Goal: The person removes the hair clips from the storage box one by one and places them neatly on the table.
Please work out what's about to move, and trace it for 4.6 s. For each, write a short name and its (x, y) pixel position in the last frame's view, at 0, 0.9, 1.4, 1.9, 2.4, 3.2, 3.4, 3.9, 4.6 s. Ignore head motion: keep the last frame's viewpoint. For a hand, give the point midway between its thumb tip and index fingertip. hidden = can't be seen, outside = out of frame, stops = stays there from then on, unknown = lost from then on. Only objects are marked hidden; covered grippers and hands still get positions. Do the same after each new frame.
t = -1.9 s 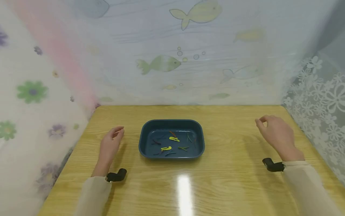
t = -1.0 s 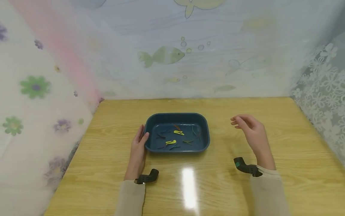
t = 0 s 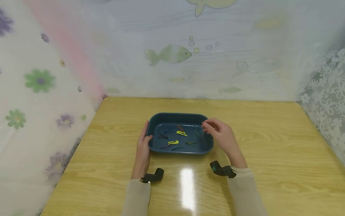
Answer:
light blue hair clip: (177, 148) (177, 148) (177, 148) (177, 148) hidden hidden hidden (175, 140) (183, 137)
right hand: (202, 124) (186, 134) (179, 140) (177, 146) (177, 147) (175, 146) (176, 145) (177, 141) (184, 139)

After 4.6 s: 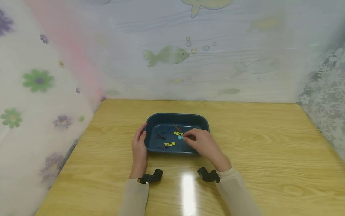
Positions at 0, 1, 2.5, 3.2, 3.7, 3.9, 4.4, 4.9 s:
light blue hair clip: (181, 137) (194, 130) (221, 128) (227, 130) (230, 131) (229, 131) (231, 133) (231, 133)
right hand: (182, 139) (194, 131) (219, 127) (227, 130) (231, 131) (230, 130) (229, 125) (223, 124)

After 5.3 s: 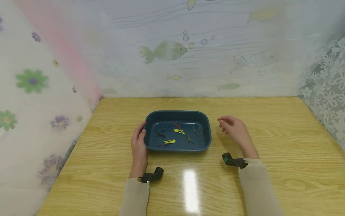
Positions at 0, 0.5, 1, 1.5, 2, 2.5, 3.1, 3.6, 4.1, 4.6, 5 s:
right hand: (217, 120) (210, 119) (202, 120) (191, 127) (187, 131) (186, 135) (184, 139) (184, 140) (185, 139) (186, 134) (185, 129)

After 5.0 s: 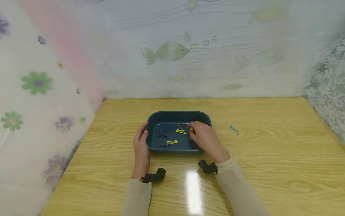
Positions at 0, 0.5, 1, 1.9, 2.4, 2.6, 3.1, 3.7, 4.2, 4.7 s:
yellow hair clip: (191, 133) (190, 132) (194, 129) (201, 126) (207, 123) (207, 122) (211, 120) (223, 116) (226, 119) (229, 120)
right hand: (187, 130) (187, 130) (190, 128) (197, 124) (204, 120) (205, 119) (210, 117) (222, 114) (225, 117) (230, 117)

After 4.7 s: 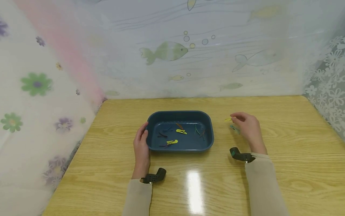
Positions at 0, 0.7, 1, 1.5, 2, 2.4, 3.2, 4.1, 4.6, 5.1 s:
yellow hair clip: (229, 119) (234, 121) (234, 123) (238, 124) stops
right hand: (230, 116) (235, 118) (236, 120) (238, 123) (237, 124) (238, 122) (240, 115) (230, 112) (222, 111) (211, 113)

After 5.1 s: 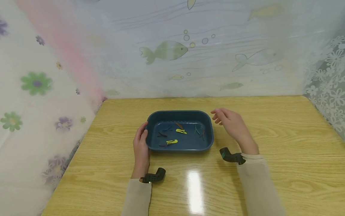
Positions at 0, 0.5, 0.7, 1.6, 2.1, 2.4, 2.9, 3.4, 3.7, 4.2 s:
right hand: (211, 112) (199, 117) (194, 120) (178, 127) (171, 133) (170, 137) (169, 142) (170, 144) (172, 146) (174, 144)

